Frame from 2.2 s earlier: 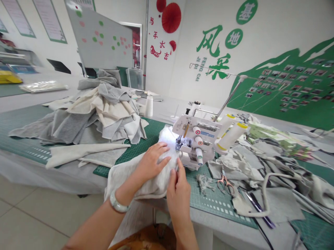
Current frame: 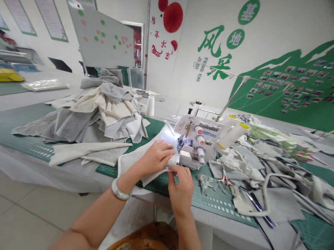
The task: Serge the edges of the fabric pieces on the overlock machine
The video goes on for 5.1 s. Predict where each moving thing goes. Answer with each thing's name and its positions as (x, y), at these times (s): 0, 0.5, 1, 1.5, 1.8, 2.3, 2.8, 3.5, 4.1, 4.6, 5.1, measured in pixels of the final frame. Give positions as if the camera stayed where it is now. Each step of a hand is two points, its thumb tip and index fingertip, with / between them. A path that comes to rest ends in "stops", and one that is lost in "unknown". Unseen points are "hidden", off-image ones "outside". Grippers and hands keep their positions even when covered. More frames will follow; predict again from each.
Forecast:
light grey-white fabric piece: (150, 158) (150, 157) (150, 155) (151, 154) (152, 152) (152, 152) (151, 151) (152, 148) (153, 145) stops
left hand: (171, 157)/(178, 156) (173, 161)/(181, 159) (172, 159)/(177, 157) (172, 160)/(178, 157) (173, 158)/(178, 154) (173, 160)/(178, 157) (171, 160)/(177, 158) (168, 159)/(177, 158) (171, 157)/(175, 155) (169, 153)/(174, 153) (165, 152)/(173, 151)
right hand: (172, 170)/(168, 171) (175, 171)/(170, 171) (179, 169)/(174, 172) (177, 172)/(171, 173) (177, 173)/(170, 176) (177, 175)/(171, 177) (175, 176)/(170, 178) (176, 172)/(172, 176) (177, 166)/(173, 159) (177, 166)/(172, 159) (171, 166)/(171, 157)

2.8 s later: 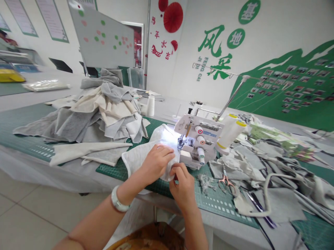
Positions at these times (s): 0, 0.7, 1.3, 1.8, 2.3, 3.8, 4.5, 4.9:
light grey-white fabric piece: (151, 151) (152, 148) (153, 145) (153, 145) (152, 144) (149, 150) (155, 168) (156, 168)
left hand: (171, 160)/(177, 158) (168, 159)/(177, 158) (171, 157)/(175, 155) (169, 153)/(174, 153) (165, 152)/(173, 151) (164, 167)/(174, 165) (176, 160)/(179, 155) (177, 164)/(179, 159)
right hand: (175, 176)/(170, 178) (176, 172)/(172, 176) (177, 166)/(173, 159) (177, 165)/(172, 159) (171, 166)/(171, 156) (158, 167)/(156, 166) (157, 182)/(156, 188) (158, 184)/(156, 190)

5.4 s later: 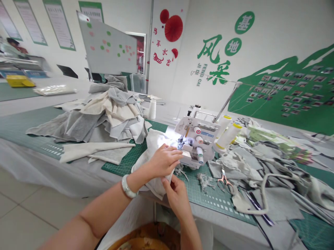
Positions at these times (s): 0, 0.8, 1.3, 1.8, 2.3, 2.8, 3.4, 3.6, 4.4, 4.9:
light grey-white fabric piece: (154, 164) (160, 165) (160, 165) (160, 165) (160, 166) (160, 167) (164, 167) (167, 165) (167, 161) (166, 158)
left hand: (179, 163)/(184, 160) (174, 157)/(180, 154) (174, 156)/(180, 155) (174, 156)/(179, 154) (174, 155)/(179, 151) (175, 154)/(177, 150) (176, 146)/(177, 145) (176, 143)/(173, 142) (177, 138)/(174, 139) (175, 136)/(172, 138)
right hand: (162, 178)/(160, 183) (164, 177)/(160, 181) (163, 176)/(159, 180) (164, 176)/(159, 179) (165, 176)/(161, 180) (170, 174)/(166, 178) (178, 173)/(176, 177) (182, 169)/(185, 174) (187, 162)/(186, 166) (185, 159)/(184, 162)

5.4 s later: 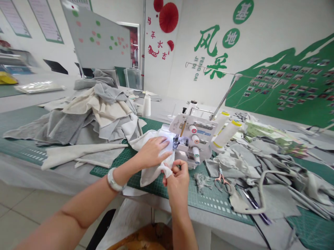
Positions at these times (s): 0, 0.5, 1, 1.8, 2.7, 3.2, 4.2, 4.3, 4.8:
light grey-white fabric piece: (154, 156) (154, 152) (154, 151) (154, 149) (155, 143) (154, 142) (152, 141) (151, 141) (146, 143)
left hand: (169, 149)/(170, 143) (162, 145)/(170, 141) (163, 144)/(170, 141) (162, 141)/(169, 138) (165, 147)/(169, 140) (166, 149)/(168, 138) (163, 143)/(170, 142) stops
right hand: (165, 163)/(173, 165) (165, 166)/(162, 161) (169, 169)/(162, 164) (169, 169)/(164, 169) (168, 168)/(167, 156) (167, 168)/(164, 155) (165, 165)/(165, 153) stops

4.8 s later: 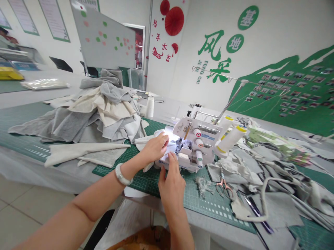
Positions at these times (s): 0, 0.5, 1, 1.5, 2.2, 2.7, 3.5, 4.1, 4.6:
light grey-white fabric piece: (150, 144) (148, 147) (147, 147) (145, 148) (144, 149) (146, 154) (147, 158) (141, 160) (133, 154)
rose-gold scissors: (222, 182) (222, 182) (224, 182) (223, 182) (234, 187) (235, 195) (169, 169) (187, 176) (239, 187)
left hand: (165, 145)/(168, 145) (164, 146)/(169, 145) (164, 146)/(166, 146) (164, 145)/(166, 144) (161, 145)/(163, 144) (160, 148)/(160, 148) (155, 154)/(156, 155) (147, 173)/(146, 161) (135, 150)/(135, 147)
right hand: (167, 167)/(169, 154) (201, 184)/(199, 178) (226, 191)/(226, 192) (225, 190)/(225, 193) (232, 192)/(234, 196) (237, 207)/(238, 207) (169, 172)/(170, 182) (185, 187)/(189, 194) (237, 195)/(238, 197)

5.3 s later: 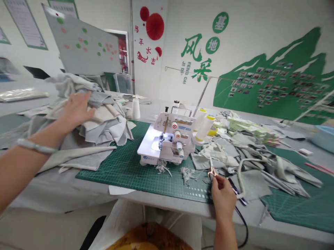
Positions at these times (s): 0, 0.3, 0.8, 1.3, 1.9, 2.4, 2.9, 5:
light grey-white fabric piece: (86, 106) (70, 82) stops
rose-gold scissors: (212, 170) (213, 172) (220, 173) (220, 167) (221, 174) (221, 174) (221, 174) hidden
grey fabric piece: (254, 184) (254, 184) (254, 184) (254, 184) (255, 181) (257, 180) (263, 182) hidden
right hand: (214, 177)/(215, 177) (215, 176)/(217, 177) (223, 179)/(224, 177) (223, 173)/(223, 168) (250, 181)/(264, 178) (263, 177)/(262, 178) (268, 178)/(273, 170) unknown

